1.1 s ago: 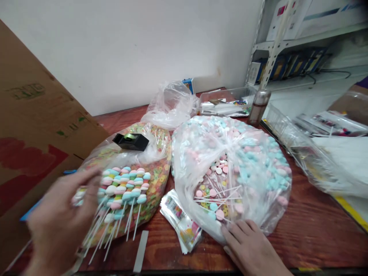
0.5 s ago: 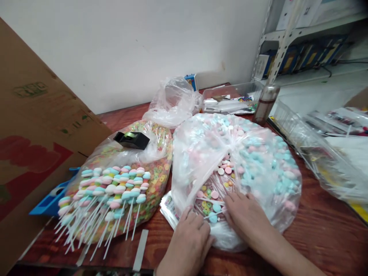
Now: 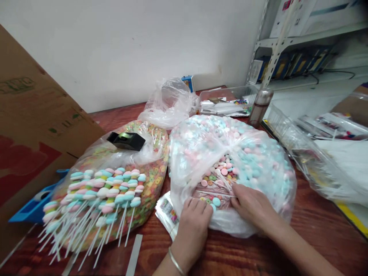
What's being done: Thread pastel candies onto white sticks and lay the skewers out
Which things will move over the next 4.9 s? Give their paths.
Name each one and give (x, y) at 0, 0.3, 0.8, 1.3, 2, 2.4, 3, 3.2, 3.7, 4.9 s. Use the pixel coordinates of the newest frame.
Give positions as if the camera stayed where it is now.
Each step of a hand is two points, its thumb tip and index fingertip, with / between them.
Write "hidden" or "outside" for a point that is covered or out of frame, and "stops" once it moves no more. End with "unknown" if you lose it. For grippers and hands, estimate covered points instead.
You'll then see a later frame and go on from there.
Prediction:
large plastic bag of pastel marshmallows: (231, 170) (228, 162) (231, 175) stops
white stick with several pastel candies: hidden hidden hidden hidden hidden hidden hidden (219, 189) (216, 185) (217, 181)
left hand: (208, 212)/(212, 214) (208, 186)/(221, 177) (225, 215)/(224, 199) (192, 176)/(196, 172) (196, 183)/(200, 178) (205, 198)/(211, 192) (217, 214)/(227, 218) (203, 201)/(206, 187) (208, 191)/(206, 186) (212, 187)/(209, 181)
right hand: (236, 195)/(234, 196) (232, 187)/(233, 186) (242, 205)/(239, 201) (225, 202)/(225, 199) (234, 199)/(231, 199) (227, 190)/(219, 181) (244, 175)/(236, 170) (221, 193)/(222, 200) (217, 191)/(217, 192) (226, 188)/(218, 183)

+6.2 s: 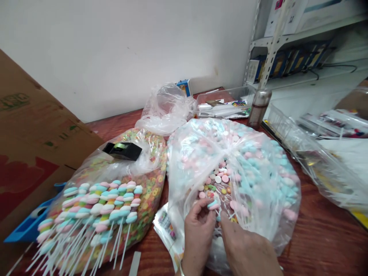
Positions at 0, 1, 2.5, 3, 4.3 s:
white stick with several pastel candies: (215, 205) (217, 204) (221, 203) (220, 173) (224, 197)
left hand: (217, 210)/(216, 203) (205, 206)/(209, 206) (215, 202)/(218, 203) (216, 220)/(224, 215) (220, 216)/(225, 211)
right hand: (234, 230)/(222, 217) (225, 213)/(220, 218) (224, 206)/(219, 216) (225, 180)/(222, 184) (225, 206)/(224, 207)

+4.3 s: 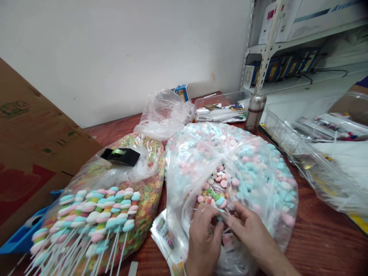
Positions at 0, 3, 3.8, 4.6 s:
white stick with several pastel candies: (221, 203) (225, 213) (228, 220) (229, 222)
left hand: (218, 223)/(223, 218) (210, 209)/(213, 201) (202, 209)/(206, 210) (213, 211)/(216, 209)
right hand: (223, 213)/(222, 214) (233, 233)/(228, 229) (238, 234)/(238, 240) (240, 238)/(239, 244)

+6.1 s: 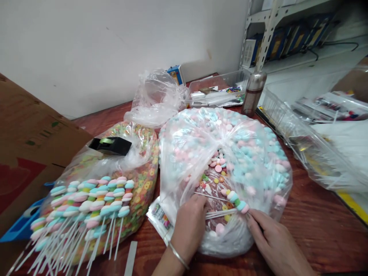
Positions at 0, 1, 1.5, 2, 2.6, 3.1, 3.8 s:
white stick with several pastel candies: (238, 202) (228, 207) (221, 210) (227, 198) (221, 150) (205, 154) (215, 165)
left hand: (203, 206)/(209, 211) (214, 204)/(215, 201) (206, 192)/(205, 192) (210, 189)/(219, 187) (194, 184)/(199, 184) (196, 174)/(197, 172) (207, 182)/(207, 174)

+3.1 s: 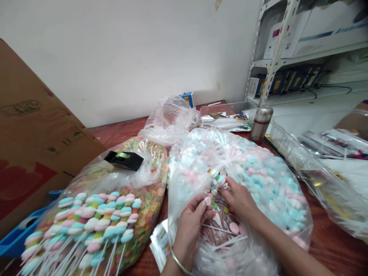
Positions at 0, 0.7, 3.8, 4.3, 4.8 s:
white stick with several pastel candies: (217, 178) (228, 191) (58, 216) (65, 208) (69, 206)
left hand: (210, 199)/(209, 196) (222, 210)/(220, 200) (69, 201)/(71, 208) (85, 197)/(84, 200) unknown
right hand: (223, 188)/(219, 186) (222, 208)/(219, 203) unknown

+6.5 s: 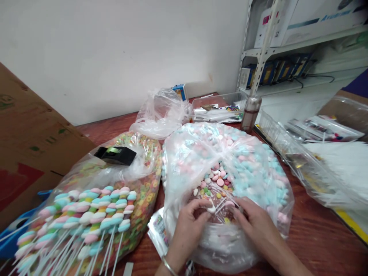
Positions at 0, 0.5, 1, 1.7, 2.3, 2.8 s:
thin white stick: (232, 202) (230, 217) (225, 206) (223, 214) (223, 217) (223, 205)
pink and white marshmallow: (211, 209) (219, 214) (211, 202) (209, 202) (214, 206) (227, 210)
left hand: (210, 212)/(212, 206) (222, 219)/(216, 212) (216, 205)/(209, 200) (215, 206)/(208, 199) (217, 210)/(217, 203) (219, 224)/(221, 206)
right hand: (231, 208)/(227, 208) (228, 221)/(218, 210) (240, 224)/(226, 204) (243, 241)/(229, 220) (242, 241)/(227, 220) (238, 221)/(233, 223)

